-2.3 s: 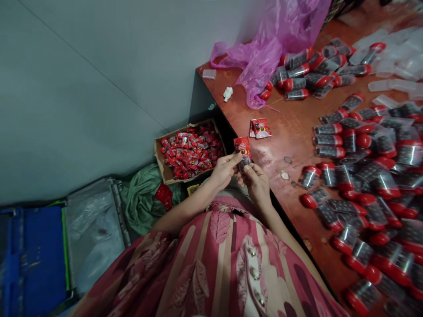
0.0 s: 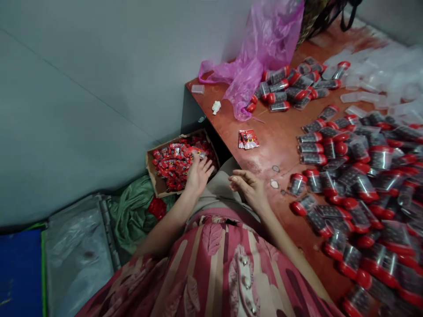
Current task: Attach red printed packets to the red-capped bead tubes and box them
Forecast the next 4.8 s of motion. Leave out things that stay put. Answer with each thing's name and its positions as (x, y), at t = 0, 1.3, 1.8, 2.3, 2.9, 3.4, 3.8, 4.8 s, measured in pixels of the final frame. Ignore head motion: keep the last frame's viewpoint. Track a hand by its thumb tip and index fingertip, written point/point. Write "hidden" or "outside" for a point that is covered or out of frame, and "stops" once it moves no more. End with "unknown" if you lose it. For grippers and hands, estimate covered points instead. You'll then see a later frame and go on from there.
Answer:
red-capped bead tube: (276, 97) (276, 97) (276, 97) (273, 106) (268, 123) (252, 123) (245, 136) (245, 154)
red printed packet: hidden (246, 132) (249, 130) (239, 127) (251, 124) (236, 130) (227, 148) (230, 161)
left hand: (201, 156)/(208, 157) (248, 132)/(248, 133) (247, 128)/(248, 136) (239, 126)/(237, 133) (223, 111)/(221, 104) (226, 125)/(228, 126) (229, 145)/(228, 152) (222, 161)/(222, 173)
right hand: (233, 178)/(233, 174) (256, 126)/(258, 120) (258, 110)/(260, 117) (276, 109)/(282, 106) (251, 129)/(256, 127) (237, 134)/(242, 132) (235, 143)/(239, 142) (230, 160)/(240, 160)

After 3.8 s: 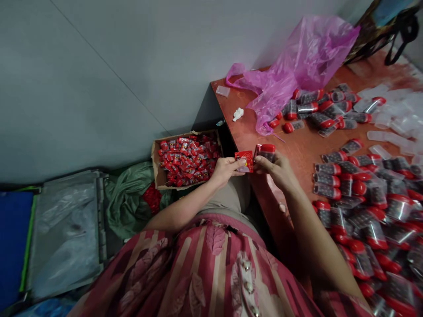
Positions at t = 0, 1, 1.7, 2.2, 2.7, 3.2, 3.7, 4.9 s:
red-capped bead tube: (266, 153) (263, 173) (258, 172) (259, 190) (266, 178) (269, 184) (272, 190) (269, 181)
red printed packet: (244, 161) (244, 175) (242, 177) (238, 171) (245, 184) (240, 181) (249, 177) (252, 179)
left hand: (248, 159)/(243, 165) (231, 169)/(228, 180) (245, 176)/(244, 179) (244, 167)/(238, 171) (246, 183)/(248, 184) (246, 181)/(245, 185) (254, 179)/(247, 180) (256, 184)/(252, 185)
right hand: (255, 159)/(257, 158) (246, 174)/(256, 177) (245, 176)/(251, 173) (251, 194)/(252, 188) (250, 181)/(258, 177) unknown

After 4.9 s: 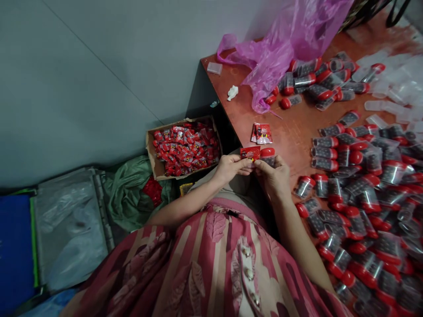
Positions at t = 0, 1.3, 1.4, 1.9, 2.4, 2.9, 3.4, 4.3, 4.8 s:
red-capped bead tube: (267, 157) (254, 170) (254, 169) (254, 166) (255, 163) (253, 161) (248, 161) (237, 159) hidden
red printed packet: (250, 157) (238, 147) (239, 148) (248, 148) (248, 148) (248, 148) (243, 145) (232, 153) hidden
left hand: (255, 159)/(251, 163) (243, 149)/(240, 157) (244, 149)/(243, 157) (252, 155)/(249, 159) (257, 159)/(255, 164) (257, 158)/(255, 163) (252, 155)/(249, 157) (246, 162)/(244, 166) (245, 141)/(243, 134)
right hand: (257, 161)/(263, 158) (254, 177)/(257, 168) (253, 177)/(257, 168) (253, 172)/(262, 166) (253, 171)/(263, 163) (253, 171)/(263, 162) (256, 171)/(259, 166) (245, 163)/(249, 162) (266, 155)/(266, 155)

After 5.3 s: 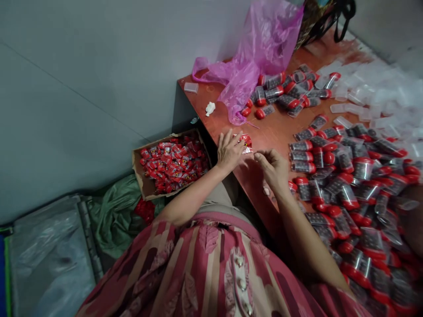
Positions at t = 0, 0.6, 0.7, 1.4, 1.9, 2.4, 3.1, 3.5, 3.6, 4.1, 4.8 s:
red-capped bead tube: (264, 112) (264, 112) (264, 112) (246, 158) (249, 161) (247, 159) (242, 162) (242, 178) (239, 172) (234, 167) hidden
red printed packet: (243, 143) (241, 144) (239, 143) (234, 145) (242, 145) (246, 144) (240, 151) (248, 166) (239, 157) (228, 150) hidden
left hand: (245, 148)/(246, 143) (240, 144)/(240, 148) (238, 142)/(237, 146) (229, 139)/(227, 143) (245, 148)/(244, 150) (250, 155)/(247, 162) (246, 163)/(242, 172) (248, 175)/(243, 178) (243, 167)/(241, 169) (240, 158)/(239, 161) (208, 155)/(212, 154)
right hand: (255, 153)/(258, 154) (252, 129)/(251, 128) (259, 121)/(257, 116) (245, 161)/(245, 161) (247, 166)/(246, 166) (250, 165)/(249, 165) (247, 166)/(248, 169) (251, 152)/(251, 155) (255, 154)/(254, 153) (238, 178)/(242, 174) (245, 165)/(252, 165)

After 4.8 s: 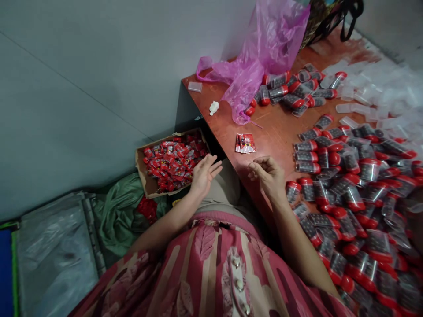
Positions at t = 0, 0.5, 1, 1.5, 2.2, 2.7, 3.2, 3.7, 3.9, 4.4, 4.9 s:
red-capped bead tube: (262, 95) (262, 95) (262, 95) (258, 119) (249, 162) (253, 162) (250, 161) (250, 159) (250, 162) (245, 166) (242, 166)
red printed packet: hidden (246, 142) (239, 145) (227, 144) (229, 144) (242, 145) (244, 143) (242, 144) (242, 145) (238, 149) (236, 151)
left hand: (212, 153)/(216, 152) (248, 146)/(251, 143) (243, 146)/(240, 154) (229, 139)/(227, 146) (231, 142)/(231, 145) (242, 144)/(241, 148) (251, 151)/(249, 155) (252, 151)/(249, 156) (251, 155)/(246, 162) (246, 162)/(245, 165) (243, 164)/(243, 167)
right hand: (249, 164)/(256, 164) (260, 152)/(263, 152) (246, 138)/(246, 136) (256, 107)/(250, 104) (260, 161)/(253, 156) (258, 168)/(260, 159) (259, 164)/(258, 158) (254, 165)/(257, 160) (257, 162)/(256, 161) (251, 168)/(251, 165) (250, 168)/(249, 165)

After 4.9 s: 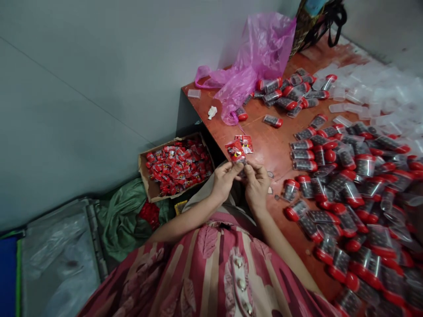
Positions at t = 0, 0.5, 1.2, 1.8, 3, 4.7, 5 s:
red-capped bead tube: (239, 164) (234, 166) (225, 167) hidden hidden hidden hidden
red printed packet: (235, 151) (230, 157) (223, 160) hidden hidden hidden hidden
red-capped bead tube: (272, 121) (272, 121) (272, 121) (272, 121) (269, 128) (249, 160) (253, 161)
red printed packet: hidden hidden hidden (244, 143) (233, 145) (243, 148) (250, 151)
left hand: (241, 163)/(242, 166) (235, 164)/(236, 168) (229, 168)/(230, 169) (247, 148)/(247, 140) (234, 142)/(232, 149) (248, 151)/(247, 155) (252, 156)/(250, 160)
right hand: (248, 167)/(247, 164) (235, 175)/(241, 166) (229, 174)/(237, 169) (252, 162)/(254, 161) (275, 133)/(261, 129) (247, 167)/(258, 151) (250, 164)/(262, 149)

